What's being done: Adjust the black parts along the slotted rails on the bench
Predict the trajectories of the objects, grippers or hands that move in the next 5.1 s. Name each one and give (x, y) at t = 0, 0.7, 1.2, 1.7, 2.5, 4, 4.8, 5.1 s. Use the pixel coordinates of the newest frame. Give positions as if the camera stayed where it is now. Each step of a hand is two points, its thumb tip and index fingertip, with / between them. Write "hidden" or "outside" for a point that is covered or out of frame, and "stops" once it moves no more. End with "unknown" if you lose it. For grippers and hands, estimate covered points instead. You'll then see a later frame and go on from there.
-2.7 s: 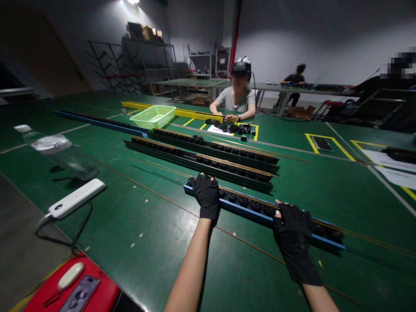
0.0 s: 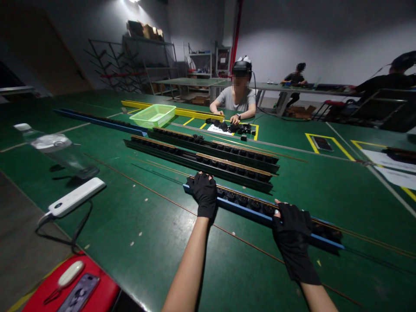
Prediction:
left hand: (209, 177)/(213, 179) (209, 178)/(212, 179) (209, 178)/(213, 180) (216, 179)/(218, 184) (217, 179)/(219, 184) (225, 182)/(227, 187) (229, 184)/(230, 188) (232, 185)/(233, 190)

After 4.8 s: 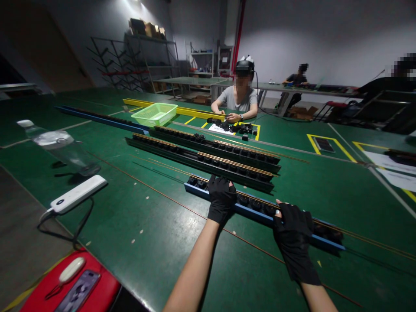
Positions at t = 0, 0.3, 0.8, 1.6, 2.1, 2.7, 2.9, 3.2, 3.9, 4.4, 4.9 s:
right hand: (278, 213)/(278, 202) (278, 212)/(278, 202) (279, 213)/(278, 202) (279, 213)/(279, 204) (278, 213)/(278, 204) (261, 209)/(263, 193) (250, 205)/(251, 188) (243, 204)/(242, 190) stops

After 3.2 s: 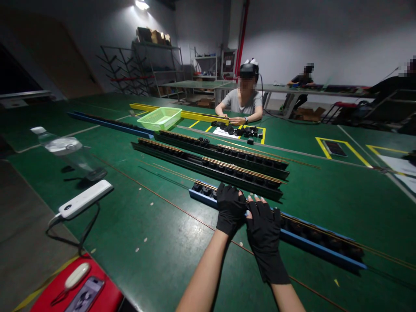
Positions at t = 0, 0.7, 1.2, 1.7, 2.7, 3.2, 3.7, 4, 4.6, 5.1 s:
right hand: (250, 213)/(249, 198) (251, 215)/(249, 200) (251, 214)/(250, 200) (251, 214)/(250, 200) (258, 214)/(261, 200) (261, 214)/(262, 202) (261, 216)/(261, 203) (260, 216)/(261, 202) (267, 214)/(273, 203) (267, 214)/(272, 204)

